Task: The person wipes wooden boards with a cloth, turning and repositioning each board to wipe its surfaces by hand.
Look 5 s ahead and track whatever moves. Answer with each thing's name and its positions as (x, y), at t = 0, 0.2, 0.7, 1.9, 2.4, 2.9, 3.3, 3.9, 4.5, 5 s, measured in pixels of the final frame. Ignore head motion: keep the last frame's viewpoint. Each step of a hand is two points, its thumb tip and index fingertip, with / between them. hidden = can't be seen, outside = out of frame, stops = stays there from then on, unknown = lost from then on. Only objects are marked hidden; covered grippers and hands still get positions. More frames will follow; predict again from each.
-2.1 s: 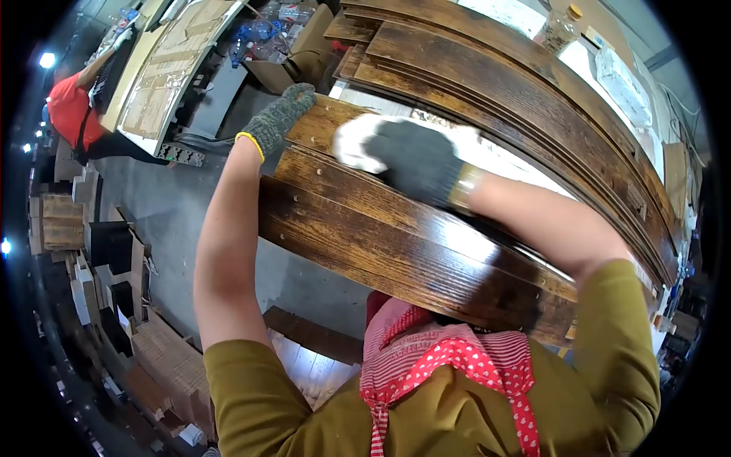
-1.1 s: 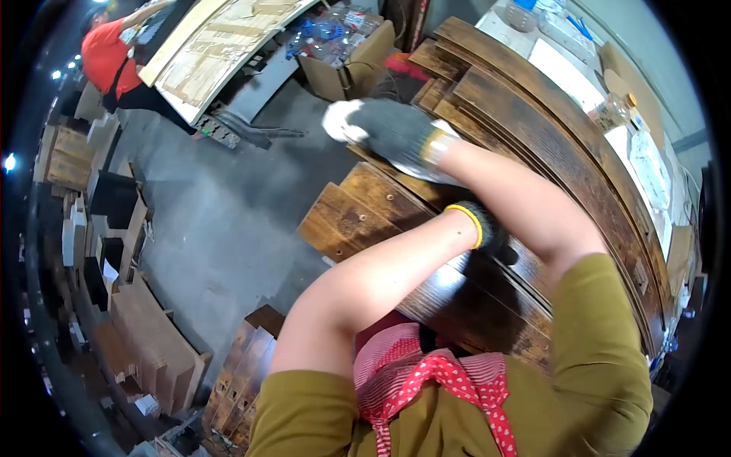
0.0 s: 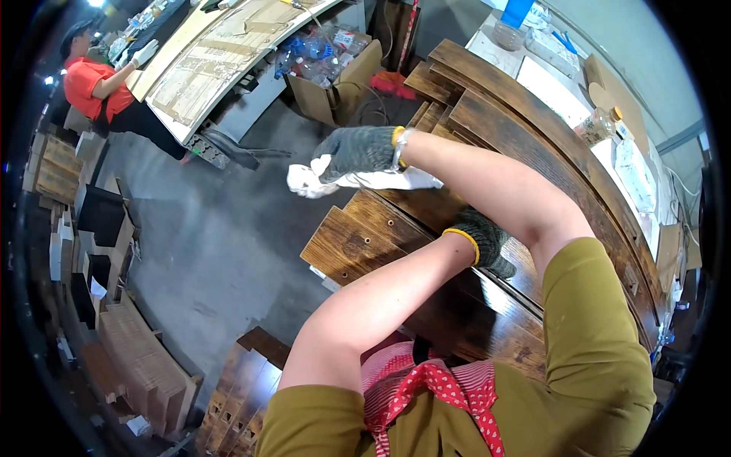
white wiping cloth: (337, 179) (394, 137) (628, 336) (604, 364) (598, 355) (611, 345) (633, 337) (447, 208) (486, 163) (364, 171)
dark wooden board with slot: (512, 257) (512, 257) (512, 257) (560, 289) (525, 290) (526, 277) (526, 277) (517, 276) (507, 257) (507, 257)
left hand: (504, 273)/(505, 225) (493, 258)/(492, 228) (568, 300)/(576, 283) (564, 325)/(589, 291) (553, 329)/(575, 285) (566, 336)/(581, 291) (488, 229)/(493, 173) (400, 160)/(400, 144) (452, 229)/(460, 205) (474, 269)/(486, 240)
right hand: (329, 175)/(325, 170) (392, 140)/(385, 132) (649, 335)/(653, 325) (620, 360)/(621, 353) (606, 347)/(606, 340) (624, 329)/(629, 318) (672, 335)/(678, 320) (452, 235)/(450, 212) (488, 142)/(488, 129) (394, 170)/(372, 161)

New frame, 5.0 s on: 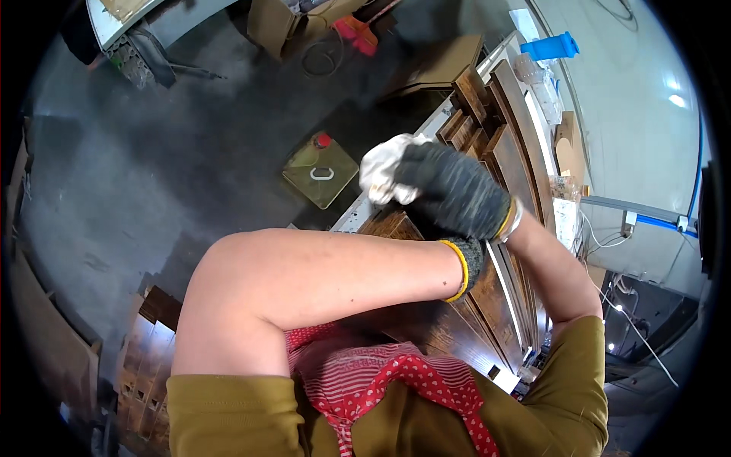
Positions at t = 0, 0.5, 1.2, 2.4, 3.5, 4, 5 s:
white wiping cloth: (386, 169) (472, 191) (451, 88) (487, 223) (514, 322) (520, 342) (503, 366)
dark wooden board with slot: (489, 286) (489, 286) (484, 270) (469, 277) (455, 288) (455, 288) (499, 324)
left hand: (453, 287)/(461, 258) (457, 283)/(472, 250) (467, 272)/(476, 243) (436, 234)/(455, 193) (492, 321)/(507, 299) (493, 310)/(504, 294) (502, 356)/(519, 342)
right hand: (423, 182)/(404, 163) (478, 214)/(474, 192) (466, 97)/(459, 72) (493, 247)/(493, 223) (509, 333)/(513, 326) (511, 351)/(515, 342) (505, 364)/(508, 356)

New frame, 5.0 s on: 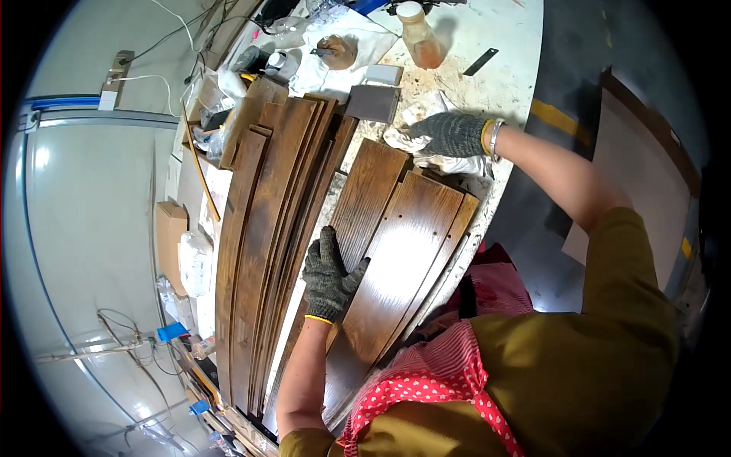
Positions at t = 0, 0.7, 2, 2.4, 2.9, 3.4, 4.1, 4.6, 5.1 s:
white wiping cloth: (432, 137) (375, 205) (404, 110) (384, 103) (421, 116) (404, 133) (363, 111) (325, 210) (310, 182)
dark wooden board with slot: (331, 263) (274, 312) (289, 281) (280, 275) (263, 272) stops
dark wooden board with slot: hidden hidden (370, 290) (370, 290) (370, 290) (335, 283) (274, 315) (307, 289) (334, 316)
left hand: (364, 265)/(326, 230) (311, 377)/(243, 322) (242, 296)/(241, 283) (269, 304)/(239, 291) (372, 251)/(340, 225) (344, 237)/(335, 220) (262, 300)/(260, 285) (294, 261)/(292, 253) (346, 292)/(314, 272)
right hand: (418, 157)/(405, 134) (331, 159)/(309, 157) (373, 49)/(358, 45) (350, 34)/(332, 32) (418, 110)/(402, 93) (408, 135)/(392, 124) (378, 109)/(346, 108) (370, 228)/(346, 203) (348, 179)/(330, 167)

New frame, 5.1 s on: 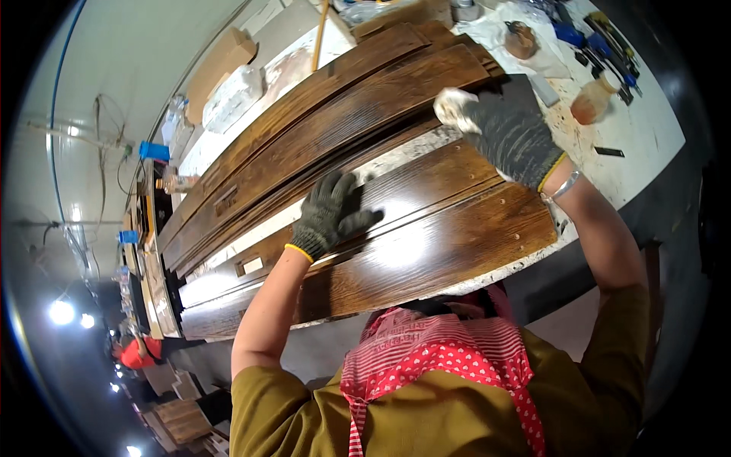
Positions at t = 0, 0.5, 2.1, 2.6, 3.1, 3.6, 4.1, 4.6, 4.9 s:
white wiping cloth: (455, 110) (388, 200) (187, 287) (206, 295) stops
dark wooden board with slot: (314, 234) (296, 235) stops
pair of gray work gloves: hidden hidden hidden hidden hidden hidden (227, 286) (239, 256) (230, 264)
left hand: (375, 223)/(356, 184) (347, 210)/(341, 180) (189, 287)/(186, 278) (209, 293)/(196, 282) (198, 278)/(182, 265) (202, 310)/(193, 288) (231, 302)/(218, 278) (200, 253)/(205, 241) (190, 247)/(198, 248)
right hand: (471, 134)/(462, 112) (424, 172)/(416, 147) (444, 202)/(423, 172) (251, 218)/(243, 209) (188, 266)/(186, 263) (169, 234)/(175, 246) (195, 288)/(196, 277) (203, 267)/(201, 254) (188, 293)/(188, 267)

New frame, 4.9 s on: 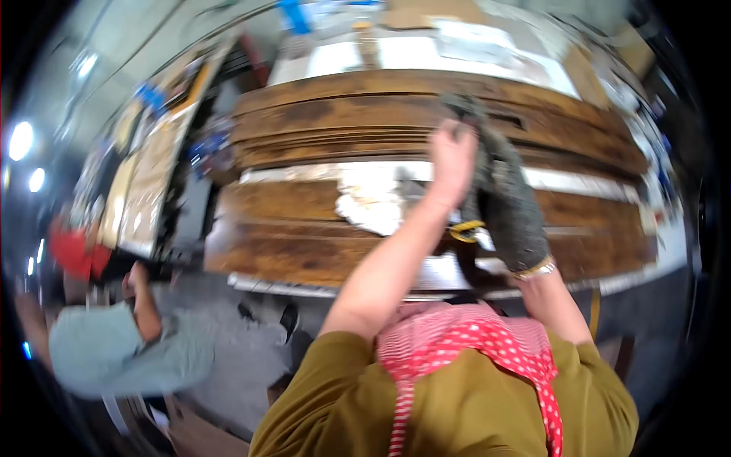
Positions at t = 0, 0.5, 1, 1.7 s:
pair of gray work gloves: (491, 183) (386, 137) (446, 217) (446, 217)
left hand: (472, 122)/(473, 134) (411, 95)/(396, 102) (454, 352)/(448, 350) (549, 363)/(550, 350)
right hand: (488, 175)/(483, 142) (616, 230)/(608, 211) (640, 345)/(632, 316) (555, 370)/(543, 360)

